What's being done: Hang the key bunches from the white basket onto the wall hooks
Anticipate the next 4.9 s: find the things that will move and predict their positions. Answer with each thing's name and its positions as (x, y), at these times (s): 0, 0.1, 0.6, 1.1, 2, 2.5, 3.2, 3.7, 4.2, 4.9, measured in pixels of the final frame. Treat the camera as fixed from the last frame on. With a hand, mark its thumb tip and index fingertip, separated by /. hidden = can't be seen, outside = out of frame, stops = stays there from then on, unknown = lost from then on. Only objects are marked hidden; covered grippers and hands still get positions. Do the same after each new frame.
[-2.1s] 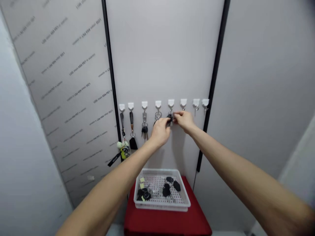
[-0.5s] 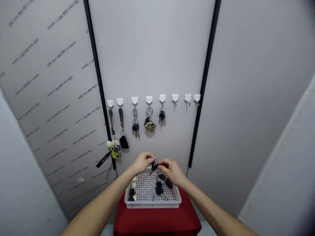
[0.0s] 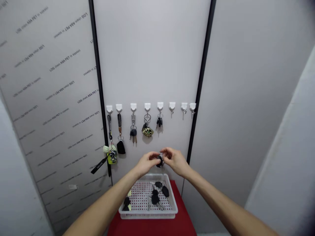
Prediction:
bunch of black-headed keys: (160, 161) (160, 157) (168, 153) (176, 120) (171, 123) stops
bunch of black and silver keys: (155, 198) (155, 198) (155, 198) (155, 198) (154, 197) (153, 198) (173, 141) (184, 116) (184, 121) (184, 121)
black key with oval fob: (162, 188) (162, 188) (162, 188) (162, 188) (162, 188) (162, 188) (162, 188) (162, 188) (162, 188) (155, 187)
left hand: (159, 162)/(160, 157) (162, 160)/(164, 155) (161, 148)/(161, 142) (174, 127)/(174, 119) (148, 202)/(151, 194) (148, 197)/(150, 198) (168, 142)/(170, 139) (182, 122)/(182, 115) (159, 161)/(162, 155) (147, 199)/(149, 189)
right hand: (164, 157)/(160, 154) (166, 155)/(162, 151) (173, 144)/(170, 141) (179, 112)/(178, 111) (158, 199)/(153, 194) (157, 199)/(150, 195) (175, 137)/(175, 140) (187, 111)/(188, 114) (192, 139)/(190, 133) (157, 192)/(155, 191)

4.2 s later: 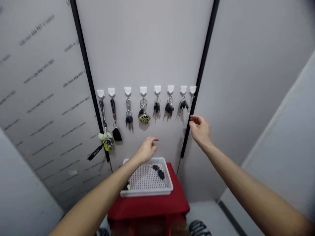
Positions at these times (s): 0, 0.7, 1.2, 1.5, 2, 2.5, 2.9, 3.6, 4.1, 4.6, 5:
black key with oval fob: (159, 172) (150, 171) (164, 151) (191, 109) (192, 104) stops
left hand: (156, 147)/(159, 141) (144, 181)/(146, 172) (161, 153)/(163, 152) (163, 145)/(165, 142) (148, 162)/(150, 160) unknown
right hand: (189, 124)/(188, 119) (154, 174)/(151, 174) (169, 146)/(167, 148) (191, 104)/(190, 104) (196, 97)/(192, 97) (180, 141)/(178, 132) (154, 198)/(156, 203) (156, 205)/(157, 207) (134, 151)/(152, 104) (130, 146)/(150, 96) (134, 148)/(152, 98)

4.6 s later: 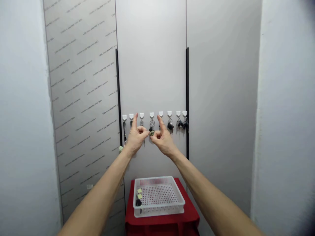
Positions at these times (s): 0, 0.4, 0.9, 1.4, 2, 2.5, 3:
lanyard key bunch with green charms: (121, 149) (121, 149) (121, 149) (125, 138) (127, 131) (154, 173) (154, 173)
black fob with leather strap: (131, 124) (131, 124) (131, 124) (134, 143) (133, 110) (165, 168) (165, 168)
key bunch with metal clip: (142, 133) (142, 133) (142, 133) (142, 133) (142, 133) (142, 131) (143, 113)
key bunch with yellow wheel charm: (152, 132) (152, 132) (152, 132) (152, 129) (147, 123) (164, 183) hidden
small bunch of black keys: (162, 126) (162, 126) (162, 126) (162, 126) (162, 125) (162, 125) (162, 112)
left hand: (149, 132)/(137, 115) (153, 134)/(141, 116) (152, 136)/(141, 118) (134, 136)/(125, 133) (137, 113)/(136, 113) (145, 135)/(141, 132) (144, 111)/(144, 111)
right hand: (152, 137)/(159, 117) (154, 139)/(160, 118) (153, 138)/(158, 119) (150, 130)/(154, 126) (148, 120)/(145, 121) (161, 130)/(160, 129) (164, 113)/(163, 113)

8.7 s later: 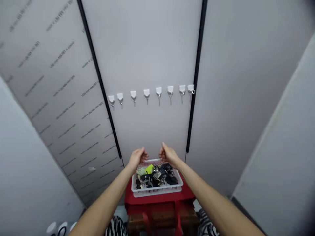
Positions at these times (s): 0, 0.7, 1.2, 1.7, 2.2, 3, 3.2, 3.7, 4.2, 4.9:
black fob with leather strap: (166, 168) (166, 168) (166, 168) (166, 168) (165, 167) (163, 166) (164, 162) (161, 150) (147, 157) (122, 137)
left hand: (145, 148)/(146, 155) (133, 117)/(139, 132) (137, 134)/(141, 145) (139, 179)/(143, 174) (145, 175)/(147, 168) (144, 176)/(148, 171) (145, 176)/(148, 171) (148, 157)/(155, 161) (147, 149)/(146, 147) (119, 113)/(122, 116)

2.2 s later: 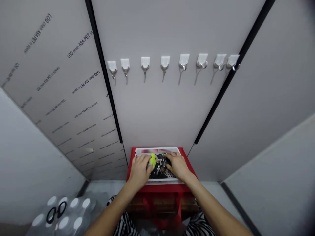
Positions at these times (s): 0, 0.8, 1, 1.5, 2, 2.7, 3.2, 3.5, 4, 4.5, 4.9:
lanyard key bunch with green charms: (152, 161) (151, 161) (152, 161) (149, 167) stops
black fob with leather strap: (170, 158) (169, 157) (171, 154) (172, 143) (155, 149) (126, 123) (117, 115) (115, 114) (120, 115) stops
left hand: (150, 167)/(152, 159) (149, 168)/(153, 162) (149, 168)/(154, 163) (155, 148)/(164, 154) (157, 141)/(155, 138) (123, 88)/(126, 93) (113, 82)/(113, 87) (112, 79)/(112, 88) (110, 96)/(113, 102) (149, 165)/(151, 163) (149, 170)/(151, 165)
right hand: (167, 165)/(163, 156) (171, 161)/(170, 155) (171, 158)/(170, 151) (170, 147)/(171, 140) (153, 150)/(150, 145) (121, 96)/(118, 97) (109, 86)/(108, 92) (109, 86)/(109, 94) (124, 101)/(123, 106) (158, 163)/(154, 156) (155, 171)/(149, 163)

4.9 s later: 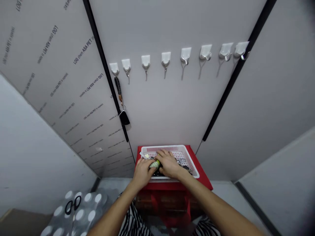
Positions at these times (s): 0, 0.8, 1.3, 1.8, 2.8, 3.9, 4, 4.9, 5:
lanyard key bunch with green charms: (155, 164) (161, 149) (160, 158) (159, 159) (133, 117) (132, 121) stops
left hand: (155, 168)/(157, 163) (161, 161)/(158, 149) (153, 161)/(159, 153) (157, 153)/(157, 149) (130, 90)/(129, 90) (162, 169)/(163, 161) (165, 173)/(165, 164) (158, 161)/(160, 158) (159, 162)/(162, 156)
right hand: (161, 169)/(156, 161) (164, 150)/(163, 146) (161, 156)/(163, 159) (157, 148)/(154, 142) (122, 71)/(127, 78) (172, 164)/(169, 159) (173, 169)/(169, 161) (171, 161)/(169, 156) (169, 161)/(166, 155)

